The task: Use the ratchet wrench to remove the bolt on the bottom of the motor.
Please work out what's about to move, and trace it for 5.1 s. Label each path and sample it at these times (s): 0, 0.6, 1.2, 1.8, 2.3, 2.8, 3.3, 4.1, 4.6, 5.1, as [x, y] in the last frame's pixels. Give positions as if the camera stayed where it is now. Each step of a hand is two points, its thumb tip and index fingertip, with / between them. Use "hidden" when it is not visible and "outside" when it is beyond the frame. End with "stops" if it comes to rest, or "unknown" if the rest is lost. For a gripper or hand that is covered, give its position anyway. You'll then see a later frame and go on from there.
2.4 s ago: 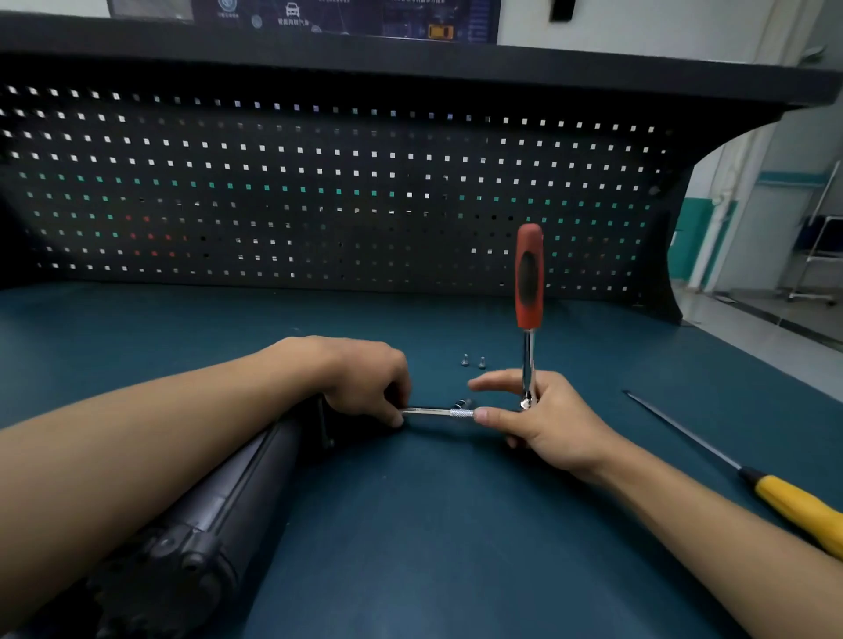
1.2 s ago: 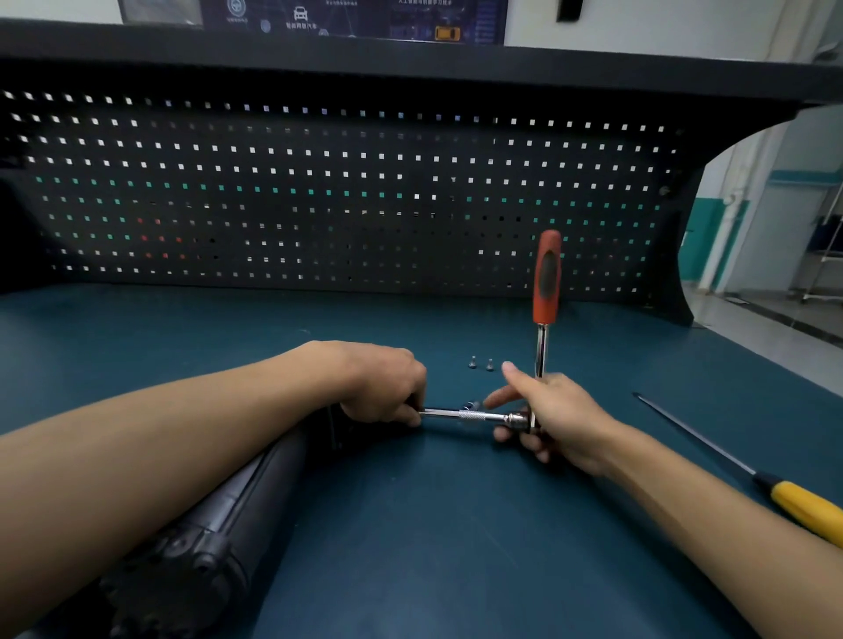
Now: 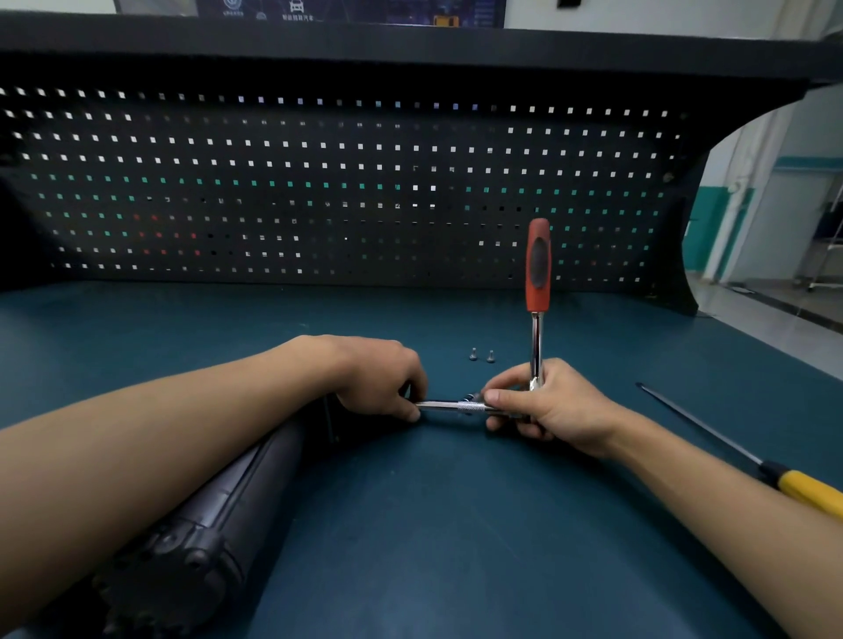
red-handled ratchet wrench with extension bar: [537, 321] [548, 397] [549, 420] [526, 320] [519, 348] [537, 349] [545, 445] [526, 323] [530, 338] [539, 341]
right hand: [483, 396]/[482, 399] [481, 404]/[479, 401] [483, 399]/[476, 380] [482, 362]/[500, 409] [486, 377]/[509, 403] [478, 404]/[491, 409] [481, 405]/[482, 388] [487, 355]/[495, 431] [482, 384]/[502, 418] [480, 395]/[487, 412]

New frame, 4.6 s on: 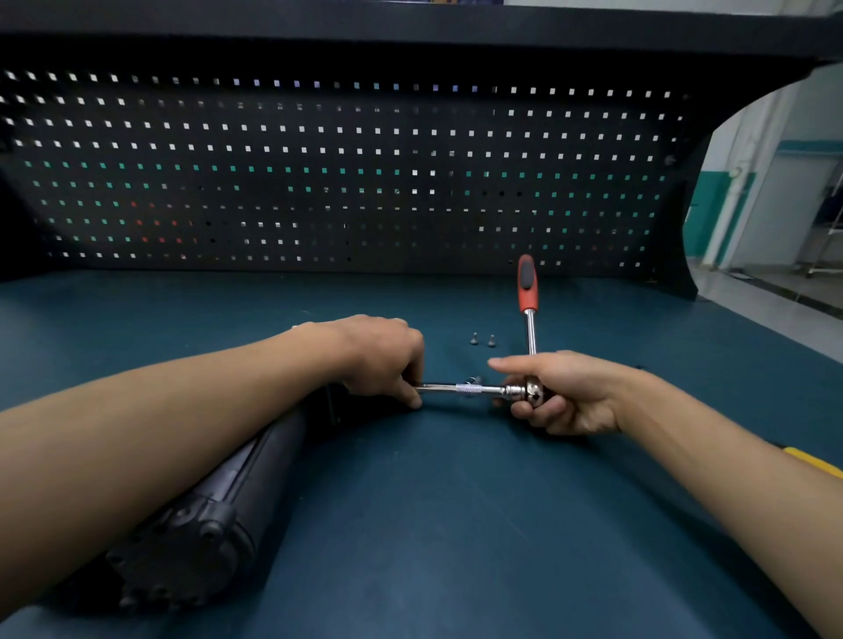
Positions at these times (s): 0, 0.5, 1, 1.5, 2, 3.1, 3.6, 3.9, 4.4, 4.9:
red-handled ratchet wrench with extension bar: [531, 320] [540, 323] [544, 364] [550, 386] [525, 304] [540, 380] [540, 397] [529, 332] [520, 307] [518, 317]
right hand: [484, 366]/[503, 399] [481, 377]/[488, 394] [480, 379]/[477, 382] [479, 371]/[478, 378] [492, 333]/[491, 379] [472, 378]/[473, 381] [473, 383]/[471, 371] [471, 352]/[478, 385] [484, 341]/[483, 384] [485, 340]/[489, 383]

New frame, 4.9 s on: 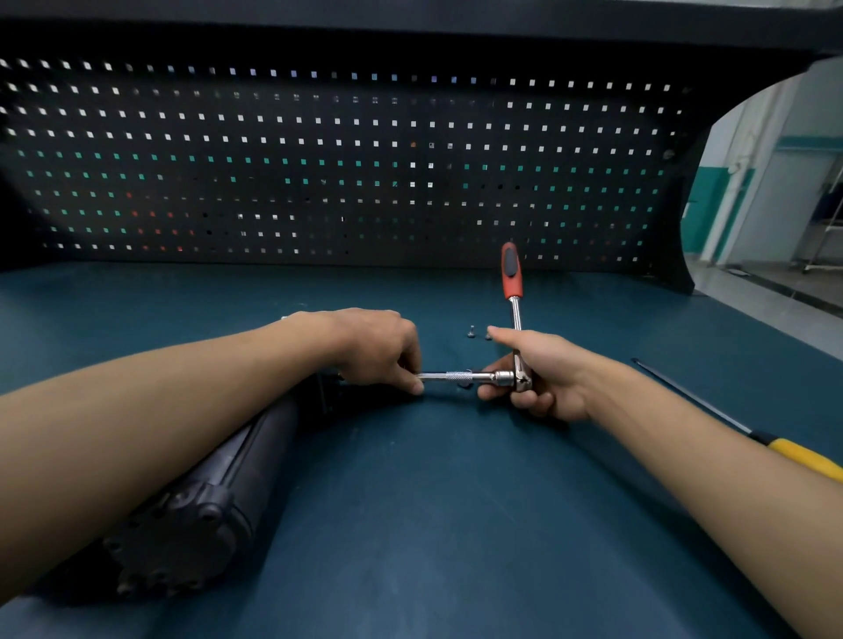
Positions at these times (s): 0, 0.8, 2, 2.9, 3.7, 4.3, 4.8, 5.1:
red-handled ratchet wrench with extension bar: [515, 310] [532, 340] [525, 312] [518, 297] [547, 380] [532, 299] [522, 318] [526, 302]
left hand: [425, 388]/[407, 387] [425, 374]/[407, 380] [428, 379]/[414, 385] [388, 323]/[359, 354] [401, 347]/[366, 380] [394, 387]/[367, 383] stops
right hand: [482, 332]/[486, 375] [466, 369]/[469, 376] [464, 341]/[476, 380] [466, 349]/[474, 377] [471, 372]/[471, 380] [494, 323]/[491, 382] [480, 353]/[509, 378] [474, 366]/[498, 384]

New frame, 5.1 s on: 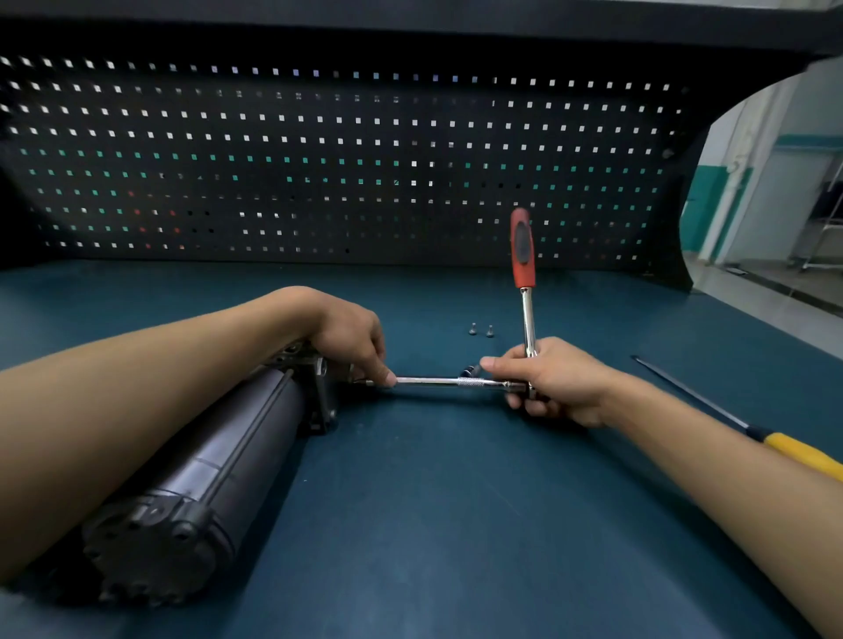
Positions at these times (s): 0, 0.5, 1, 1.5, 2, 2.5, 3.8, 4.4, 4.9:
red-handled ratchet wrench with extension bar: [527, 299] [554, 388] [554, 406] [534, 296] [522, 300] [556, 379] [528, 319] [531, 305] [552, 376]
left hand: [399, 379]/[369, 379] [404, 373]/[378, 388] [399, 384]/[375, 382] [400, 389]/[373, 384] [399, 390]/[373, 384] [401, 386]/[372, 387] [396, 387]/[389, 388] [396, 390]/[385, 387] [397, 385]/[393, 388]
right hand: [476, 362]/[500, 380] [480, 380]/[480, 371] [487, 375]/[489, 356] [483, 333]/[493, 393] [492, 331]/[493, 384] [491, 358]/[496, 384] [494, 353]/[493, 396] [486, 354]/[487, 380] [481, 370]/[479, 375]

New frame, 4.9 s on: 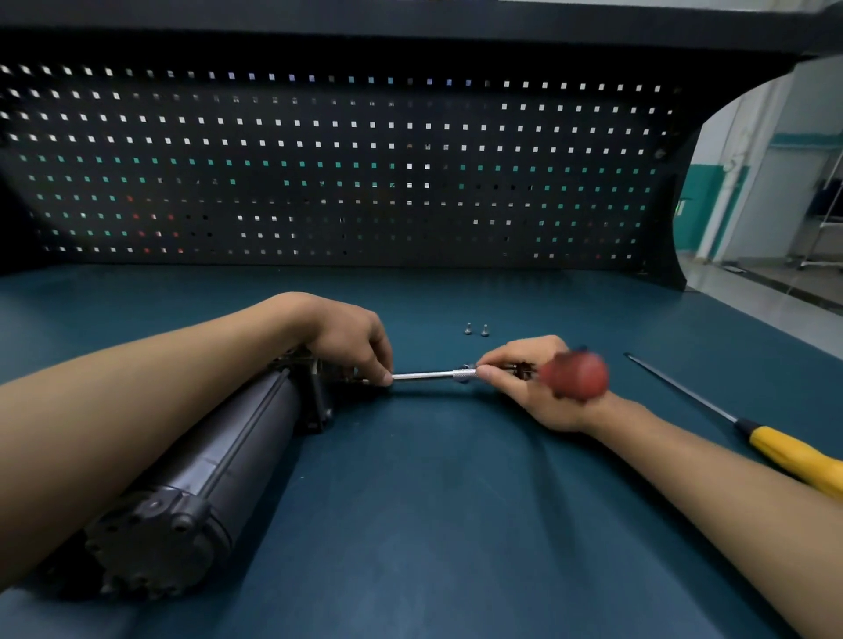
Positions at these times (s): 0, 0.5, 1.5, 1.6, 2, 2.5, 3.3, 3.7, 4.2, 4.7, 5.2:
red-handled ratchet wrench with extension bar: [544, 373] [541, 350] [516, 324] [514, 322] [529, 305] [543, 392] [519, 322] [519, 310] [540, 329] [544, 366] [543, 359]
right hand: [475, 368]/[473, 373] [475, 348]/[495, 385] [489, 355]/[494, 382] [488, 356]/[493, 379] [471, 366]/[478, 382] [474, 358]/[462, 355] [488, 360]/[492, 385] [487, 363]/[487, 382] [480, 360]/[479, 374] [481, 352]/[479, 356] [479, 350]/[486, 369]

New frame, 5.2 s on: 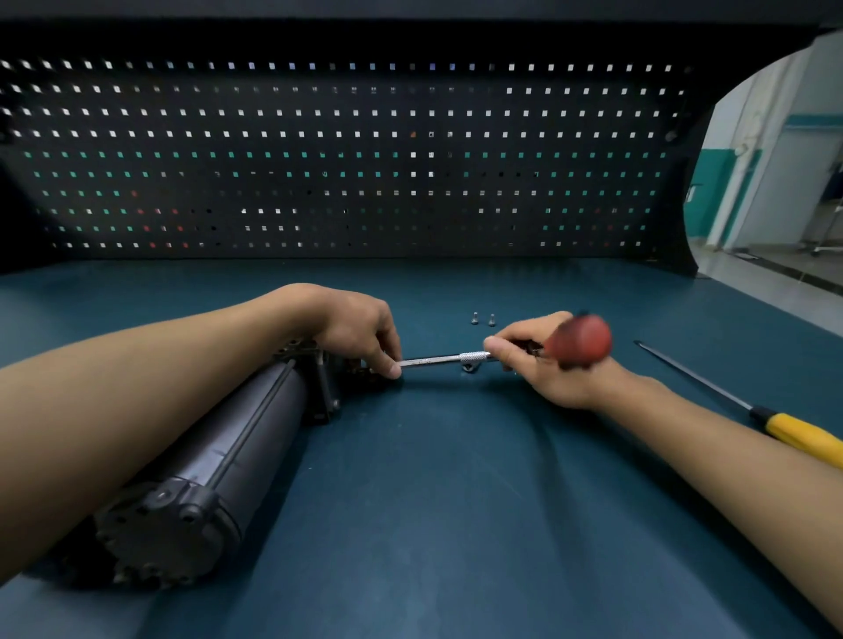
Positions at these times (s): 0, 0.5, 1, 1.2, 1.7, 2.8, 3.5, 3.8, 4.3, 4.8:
red-handled ratchet wrench with extension bar: [552, 348] [528, 297] [520, 322] [525, 298] [548, 344] [529, 291] [525, 299] [536, 283] [550, 367] [532, 276]
right hand: [487, 339]/[494, 358] [496, 322]/[496, 376] [497, 343]/[506, 371] [486, 343]/[503, 363] [482, 372]/[481, 364] [499, 329]/[499, 364] [491, 333]/[504, 355] [482, 349]/[495, 361] [480, 358]/[480, 350] [487, 318]/[496, 360]

